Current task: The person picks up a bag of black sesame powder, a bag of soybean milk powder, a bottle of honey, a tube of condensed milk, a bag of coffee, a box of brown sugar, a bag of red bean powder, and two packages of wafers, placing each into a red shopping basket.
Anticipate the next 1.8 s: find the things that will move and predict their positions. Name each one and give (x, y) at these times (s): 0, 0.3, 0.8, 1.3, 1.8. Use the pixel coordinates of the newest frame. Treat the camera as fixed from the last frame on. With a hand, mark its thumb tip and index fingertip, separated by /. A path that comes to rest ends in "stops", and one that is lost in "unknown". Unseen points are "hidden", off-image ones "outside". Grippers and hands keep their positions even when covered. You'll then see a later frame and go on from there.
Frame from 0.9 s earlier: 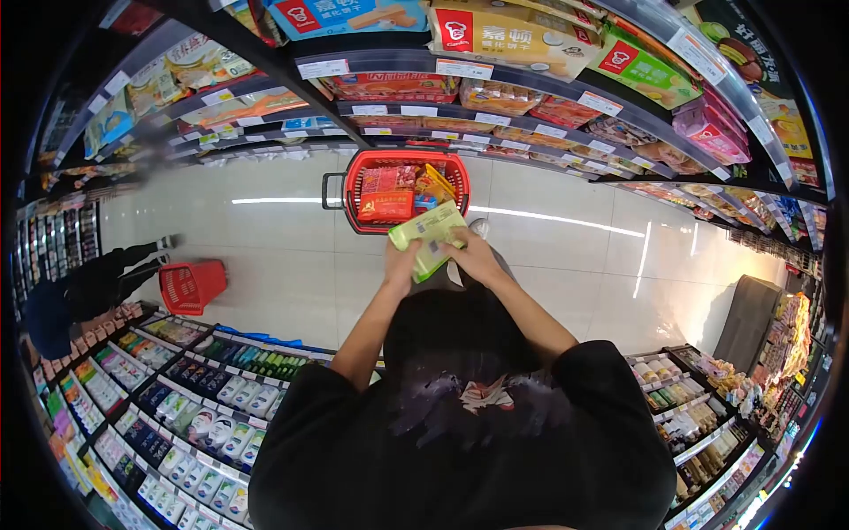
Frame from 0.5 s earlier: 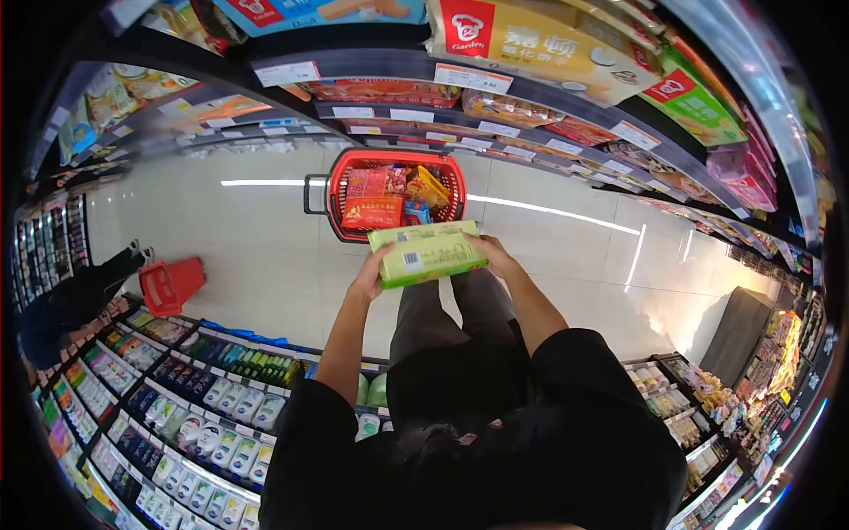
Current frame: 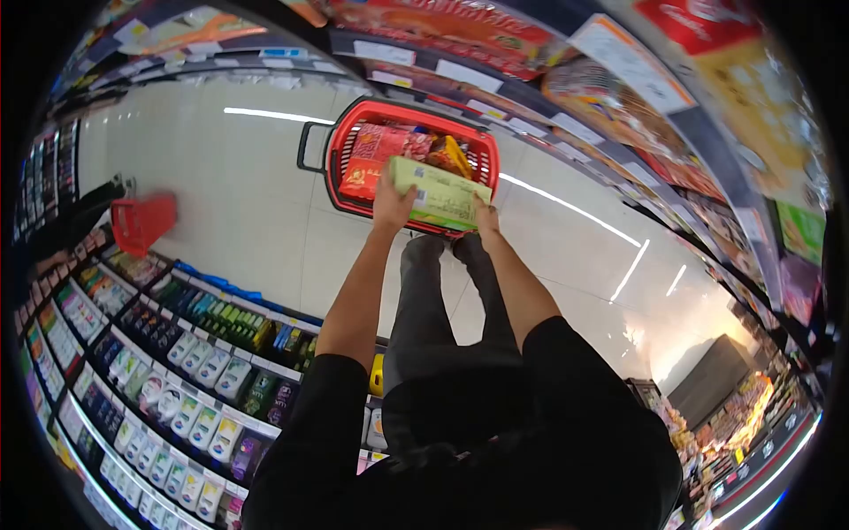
light green wafer package: (440, 193) (436, 175) stops
left hand: (415, 190)/(391, 160) (418, 190)/(400, 165) (405, 273)/(399, 265) (472, 273)/(466, 279) (693, 325)/(696, 307)
right hand: (475, 194)/(476, 200) (458, 196)/(455, 200) (522, 292)/(519, 288) (563, 389)/(556, 387) (637, 362)/(629, 358)

